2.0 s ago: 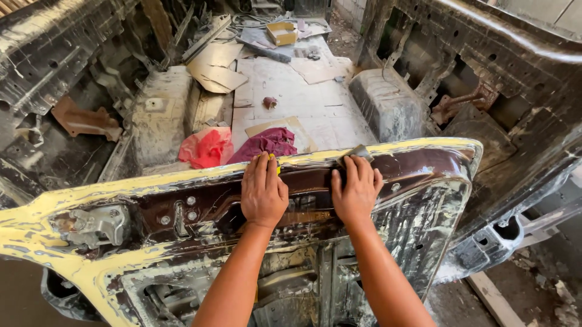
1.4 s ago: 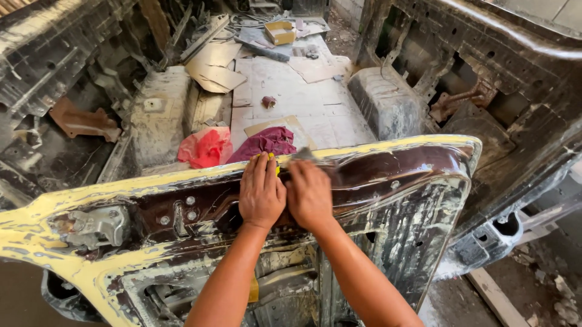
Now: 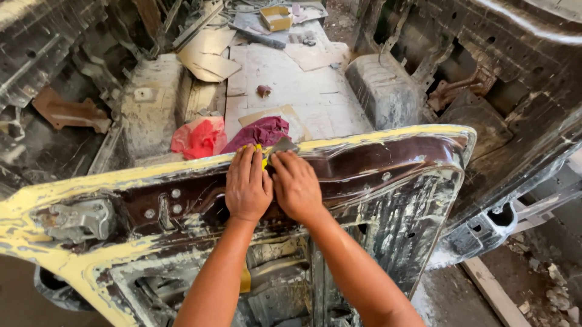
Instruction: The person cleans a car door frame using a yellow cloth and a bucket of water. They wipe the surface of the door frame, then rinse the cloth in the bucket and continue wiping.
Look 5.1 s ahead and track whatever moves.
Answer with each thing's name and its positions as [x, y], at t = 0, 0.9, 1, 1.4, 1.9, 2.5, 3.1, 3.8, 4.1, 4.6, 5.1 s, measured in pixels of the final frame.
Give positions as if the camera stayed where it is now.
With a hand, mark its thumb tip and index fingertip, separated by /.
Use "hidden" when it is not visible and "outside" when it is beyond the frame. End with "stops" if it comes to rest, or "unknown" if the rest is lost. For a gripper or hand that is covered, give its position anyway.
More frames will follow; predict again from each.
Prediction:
yellow cloth: [262, 158] [224, 163] [225, 162] [224, 163] stops
small gray sandpaper piece: [284, 147] [306, 154] [271, 149] [299, 154] [291, 157] hidden hidden hidden hidden hidden hidden
left hand: [265, 170]/[257, 149] [217, 178]/[212, 158] [220, 177]/[214, 157] [218, 178]/[212, 158] stops
right hand: [282, 174]/[282, 154] [295, 156]/[306, 147] [255, 168]/[261, 151] [298, 165]/[301, 145] [290, 164]/[290, 149] [288, 166]/[283, 152] [278, 164]/[271, 153] [241, 175]/[229, 163] [329, 149]/[326, 138] [322, 154]/[317, 144] [347, 145]/[344, 135]

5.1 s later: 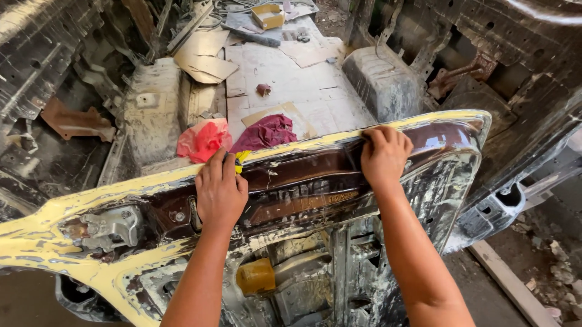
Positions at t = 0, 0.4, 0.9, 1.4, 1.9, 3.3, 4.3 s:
yellow cloth: [241, 160] [243, 161] [328, 139] [236, 155] stops
left hand: [236, 175]/[229, 155] [239, 176]/[233, 155] [369, 150]/[367, 124] [244, 165]/[231, 144] [240, 164]/[224, 143] stops
right hand: [368, 141]/[365, 132] [338, 154]/[331, 145] [393, 132]/[396, 123] [393, 135]/[394, 126] [292, 158]/[281, 147] [302, 159]/[298, 144] [321, 153]/[317, 138]

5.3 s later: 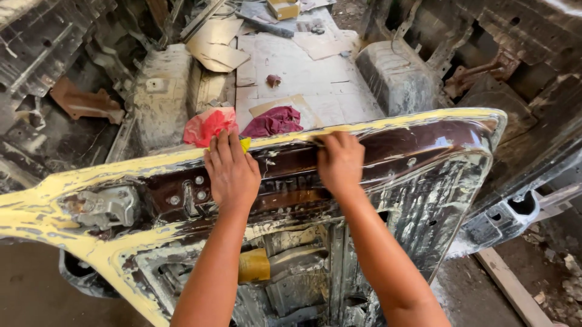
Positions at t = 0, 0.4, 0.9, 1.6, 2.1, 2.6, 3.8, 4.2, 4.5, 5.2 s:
yellow cloth: [244, 144] [245, 145] [245, 147] [241, 146] [242, 147] [243, 148] [344, 119] [317, 130] [344, 124] [274, 141]
small gray sandpaper piece: [318, 141] hidden hidden hidden hidden hidden [428, 112] [430, 114] [456, 101] [444, 112]
left hand: [248, 155]/[232, 131] [248, 157]/[232, 132] [248, 157]/[233, 131] [246, 158]/[230, 134] [246, 159]/[229, 136] [247, 159]/[230, 136] [386, 140]/[373, 114] [306, 152]/[300, 131] [391, 144]/[372, 121] [273, 158]/[262, 134]
right hand: [324, 151]/[320, 137] [321, 150]/[319, 140] [338, 147]/[325, 136] [357, 137]/[357, 128] [355, 134]/[353, 127] [341, 136]/[337, 129] [425, 115]/[427, 107] [426, 117]/[428, 108] [455, 109]/[458, 98] [447, 118]/[447, 106]

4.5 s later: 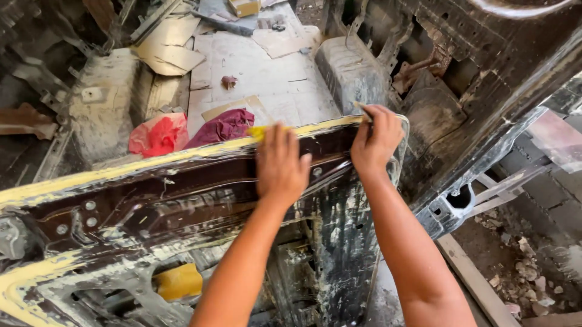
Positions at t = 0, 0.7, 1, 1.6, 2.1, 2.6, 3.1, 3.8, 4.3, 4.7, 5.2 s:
yellow cloth: [258, 133] [184, 150] [82, 160] [78, 169] [102, 157] [106, 157] [105, 158] [104, 159] [102, 157] stops
small gray sandpaper piece: [364, 111] [356, 121] [301, 134] [105, 172] hidden hidden hidden [120, 165] [172, 152] [212, 142] [240, 144]
left hand: [307, 153]/[289, 129] [183, 168]/[171, 143] [99, 172]/[70, 156] [78, 181]/[59, 161] [109, 168]/[92, 147] [114, 169]/[94, 148] [112, 169]/[93, 149] [111, 173]/[93, 149] stops
right hand: [364, 118]/[364, 107] [359, 127]/[357, 115] [306, 141]/[302, 129] [127, 180]/[109, 168] [147, 167]/[129, 157] [167, 162]/[150, 152] [183, 159]/[167, 148] [139, 169]/[124, 159] [135, 169]/[124, 161] [223, 147]/[215, 135] [245, 157]/[231, 144]

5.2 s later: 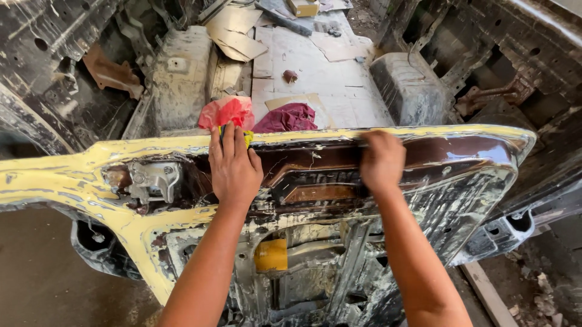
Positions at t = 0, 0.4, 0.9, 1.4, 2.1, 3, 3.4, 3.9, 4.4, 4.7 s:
yellow cloth: [245, 137] [285, 153] [337, 125] [240, 137] [242, 141] [240, 140] stops
small gray sandpaper piece: [367, 135] [387, 138] [388, 138] hidden hidden hidden hidden [266, 145] [262, 143] [345, 135]
left hand: [250, 151]/[238, 129] [354, 164]/[336, 135] [360, 150]/[359, 130] [245, 154]/[232, 132] [244, 157]/[227, 134] [243, 156]/[226, 133] [244, 157]/[227, 133] [242, 156]/[226, 133] stops
right hand: [370, 148]/[362, 135] [386, 142]/[386, 131] [389, 143]/[389, 131] [357, 143]/[354, 130] [288, 149]/[283, 137] [347, 141]/[344, 133] [304, 147]/[292, 137] [274, 146]/[268, 139] [271, 150]/[265, 139] [348, 138]/[345, 130]

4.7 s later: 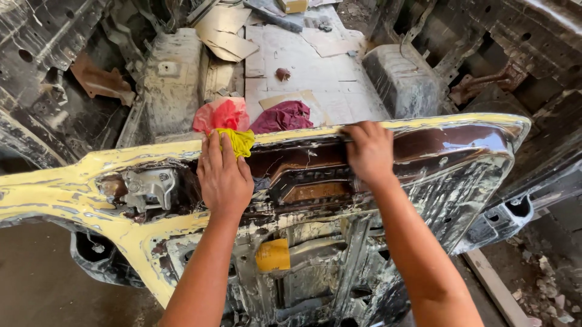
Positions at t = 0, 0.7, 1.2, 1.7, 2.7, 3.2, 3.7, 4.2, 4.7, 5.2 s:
yellow cloth: [237, 142] [257, 135] [330, 139] [240, 142] [240, 146] [239, 146] [237, 146] [258, 137] [298, 146] [261, 152]
small gray sandpaper piece: [345, 135] [365, 126] [383, 128] [260, 146] hidden hidden hidden [385, 124] [393, 129] hidden
left hand: [240, 158]/[222, 134] [284, 155]/[269, 131] [327, 159]/[325, 137] [255, 162]/[240, 145] [256, 165]/[241, 145] [255, 166]/[238, 145] [254, 165]/[237, 145] [289, 153]/[264, 134] [299, 166]/[290, 142] [269, 169]/[260, 151]
right hand: [348, 139]/[345, 130] [365, 131]/[366, 121] [383, 132]/[386, 123] [267, 156]/[261, 144] [281, 149]/[277, 143] [330, 141]/[327, 134] [340, 139]/[339, 132] [379, 129]/[381, 116] [393, 135]/[398, 118] [307, 165]/[299, 145]

